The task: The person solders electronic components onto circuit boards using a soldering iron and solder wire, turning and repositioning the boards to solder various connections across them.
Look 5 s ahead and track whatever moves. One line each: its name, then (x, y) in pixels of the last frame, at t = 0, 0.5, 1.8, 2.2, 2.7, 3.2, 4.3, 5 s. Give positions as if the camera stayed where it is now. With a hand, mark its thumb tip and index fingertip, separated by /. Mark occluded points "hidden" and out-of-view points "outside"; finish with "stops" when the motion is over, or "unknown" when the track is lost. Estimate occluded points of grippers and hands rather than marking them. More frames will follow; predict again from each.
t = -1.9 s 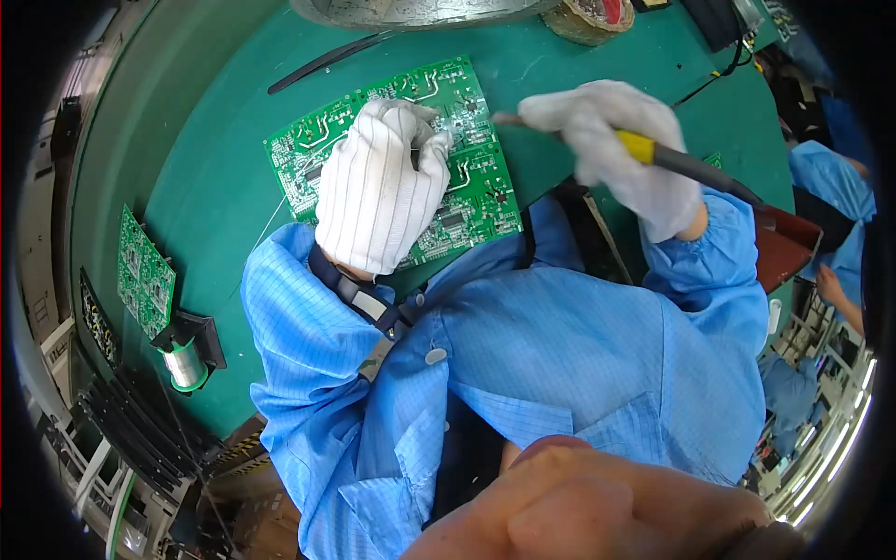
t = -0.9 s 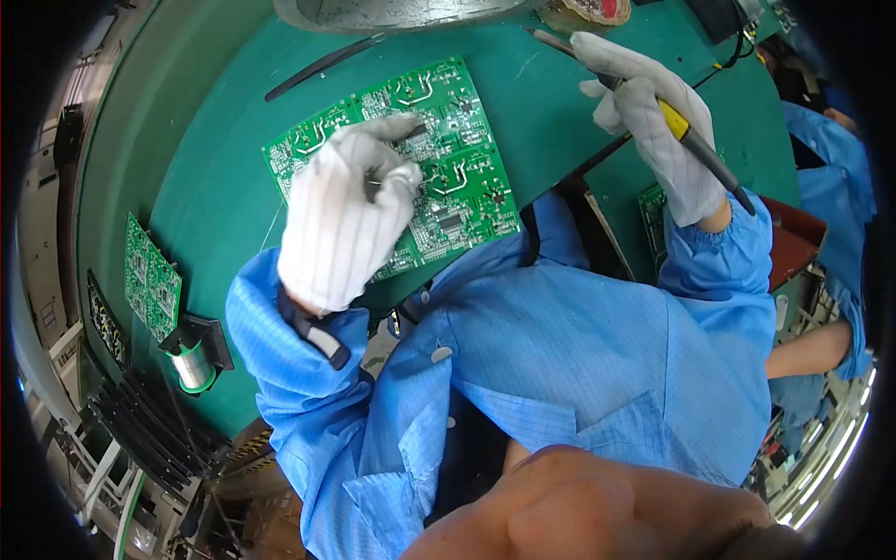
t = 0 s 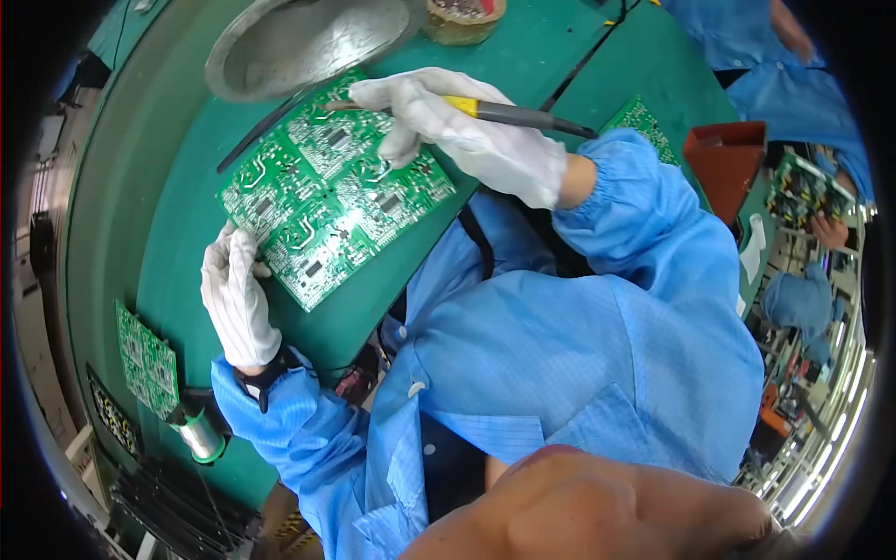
yellow and grey soldering iron: (465, 106) (597, 51) (471, 171) (537, 151) (618, 44) (528, 144) (538, 170) (515, 251)
green circuit board panel: (332, 188) (330, 180) (307, 178) stops
solder wire: hidden hidden (237, 301) (237, 300) (238, 299) hidden (261, 289) (255, 287)
left hand: (240, 228)/(246, 227) (238, 225)/(234, 227) (303, 218)/(293, 223) (308, 229)/(300, 237) (309, 224)/(305, 236) (357, 207)/(343, 210) (354, 192)/(339, 194) (355, 199)/(348, 195)
right hand: (411, 97)/(360, 103) (533, 26)/(497, 20) (430, 189)/(383, 178) (484, 145)/(444, 152) (564, 20)/(530, 9) (470, 152)/(435, 132) (472, 152)/(455, 133) (463, 227)/(431, 206)

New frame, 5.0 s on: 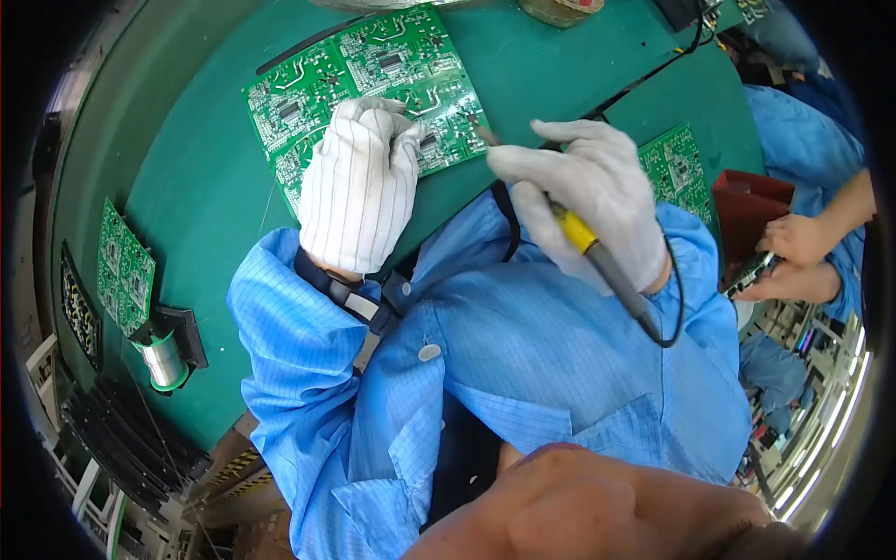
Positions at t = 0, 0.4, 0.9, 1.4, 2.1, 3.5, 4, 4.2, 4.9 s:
yellow and grey soldering iron: (577, 231) (530, 232) (504, 240) (462, 255) (489, 273) (581, 173) (586, 149) (661, 113) (570, 221)
left hand: (409, 134)/(401, 129) (410, 138)/(403, 133) (414, 139)/(411, 132) (409, 134)/(403, 129) (404, 139)/(396, 138) (398, 135)/(387, 132) stops
right hand: (524, 192)/(506, 158) (487, 203)/(466, 170) (465, 202)/(454, 178) (440, 205)/(434, 173) (447, 227)/(444, 191) (516, 152)/(511, 131) (530, 124)/(516, 121) (603, 76)/(590, 61) (517, 184)/(501, 170)

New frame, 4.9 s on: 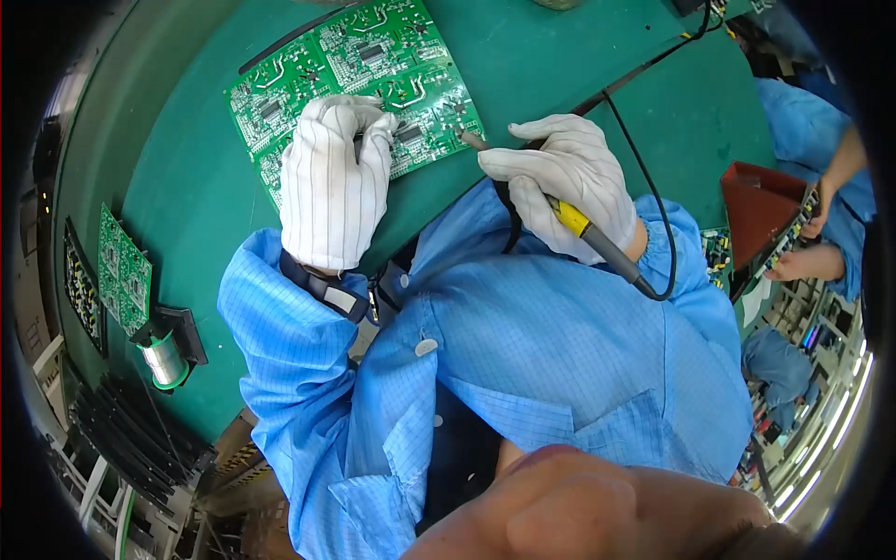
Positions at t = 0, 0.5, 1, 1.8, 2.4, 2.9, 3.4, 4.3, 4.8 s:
yellow and grey soldering iron: (570, 217) (574, 211) (578, 214) (618, 39) (595, 126) (569, 123) (548, 46) (452, 44) (436, 37)
green circuit board panel: (349, 99) (349, 100) (348, 96) (352, 99) (342, 116) (345, 107) (344, 98) stops
solder wire: (258, 196) (257, 196) (256, 197) (259, 203) (213, 340) (225, 370) (227, 347) (228, 330) (230, 326)
left hand: (383, 122)/(373, 122) (383, 123)/(371, 122) (381, 123)/(371, 120) (378, 116)/(369, 112) (351, 135)/(340, 136) (283, 169)/(276, 165) (371, 181)/(351, 182) (392, 180)/(380, 181) (395, 175)/(378, 173)
right hand: (514, 175)/(494, 162) (516, 168)/(499, 157) (519, 174)/(503, 160) (583, 12)/outside (545, 90)/(523, 61) (521, 90)/(487, 61) (476, 48)/(446, 45) (389, 92)/(410, 82) (383, 87)/(397, 78)

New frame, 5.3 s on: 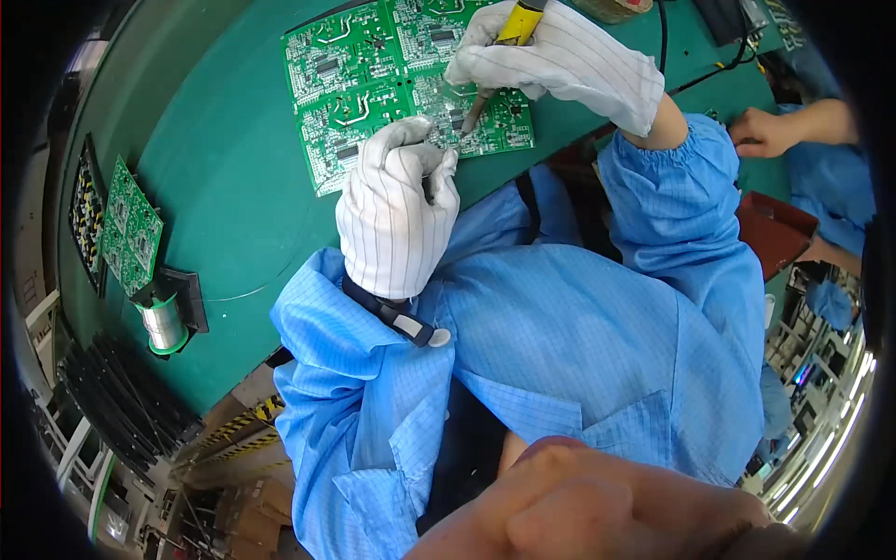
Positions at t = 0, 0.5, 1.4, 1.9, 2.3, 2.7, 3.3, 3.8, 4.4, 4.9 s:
yellow and grey soldering iron: (519, 27) (515, 29) (631, 194) (567, 232) (559, 242) (550, 245) (653, 191) (686, 62) (625, 119) (574, 153)
green circuit board panel: (407, 74) (408, 75) (402, 75) (405, 75) (401, 76) (404, 76) (402, 74) (402, 74) (397, 74) (391, 67)
solder wire: (246, 294) (246, 292) (243, 291) (249, 275) (247, 278) (250, 273) (236, 298) (225, 313) (216, 326) (242, 239)
left hand: (438, 160)/(434, 154) (444, 159)/(430, 154) (435, 157)/(429, 156) (458, 143)/(443, 140) (455, 140)/(439, 137) (458, 140)/(442, 137) (407, 142)/(390, 140) (340, 143)/(335, 153) (284, 149)/(274, 148) (481, 208)/(468, 174)
right hand: (456, 61)/(472, 68) (458, 69)/(464, 65) (559, 167)/(555, 131) (522, 206)/(506, 169) (510, 204)/(500, 184) (507, 208)/(499, 187) (595, 134)/(597, 104) (656, 17)/outside (570, 95)/(560, 68) (528, 138)/(495, 109)

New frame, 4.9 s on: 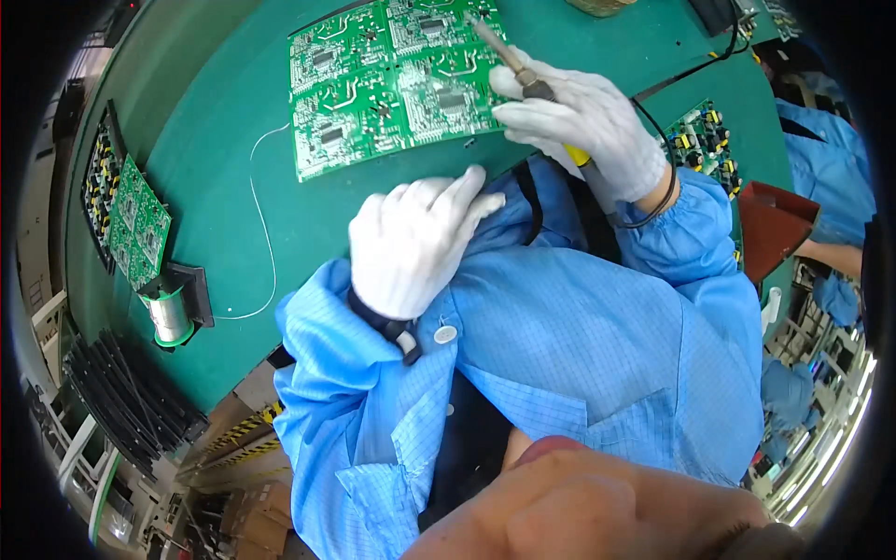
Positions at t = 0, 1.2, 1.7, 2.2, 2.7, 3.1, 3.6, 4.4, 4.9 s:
yellow and grey soldering iron: (575, 150) (682, 115) (662, 169) (648, 183) (586, 223) (576, 239) (598, 237) (577, 257) (573, 253)
green circuit board panel: (395, 66) (455, 28) (441, 50) (425, 65) (390, 89) (380, 98) stops
left hand: (484, 205)/(472, 171) (398, 90)/(407, 66) (373, 56)/(423, 44) (374, 64)/(424, 68) (454, 141)/(455, 130) (460, 157)/(448, 137) (425, 151)/(403, 131) (413, 148)/(400, 136) (417, 154)/(399, 135)
right hand: (531, 135)/(497, 106) (605, 55)/(648, 34) (573, 104)/(625, 87) (554, 130)/(605, 99) (500, 171)/(497, 121) (503, 187)/(473, 150) (503, 175)/(513, 154) (490, 196)/(503, 190) (491, 192)/(504, 189)

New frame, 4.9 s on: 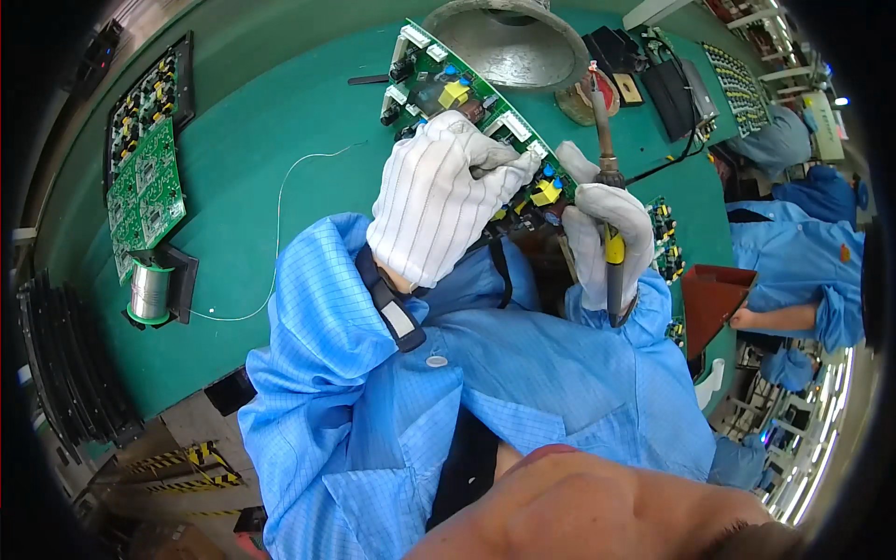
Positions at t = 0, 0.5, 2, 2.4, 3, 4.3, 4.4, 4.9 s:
yellow and grey soldering iron: (615, 246) (615, 246) (615, 248) (615, 249) (615, 248) (604, 275) (627, 271) (616, 277)
green circuit board panel: (479, 137) (481, 139) (478, 142) (479, 141) (483, 141) (452, 163) (433, 178) (397, 214)
left hand: (527, 170)/(505, 160) (528, 171)/(500, 157) (527, 171)/(505, 164) (532, 177)/(510, 165) (524, 177)/(516, 162) (479, 199)/(468, 145) (461, 232)/(454, 168) (401, 291)/(402, 219)
right hand: (556, 213)/(582, 199) (560, 211)/(584, 198) (566, 208)/(588, 195) (566, 214)/(586, 199) (569, 211)/(586, 196) (540, 271)/(548, 221) (580, 299)/(566, 204) (551, 258)/(542, 242)

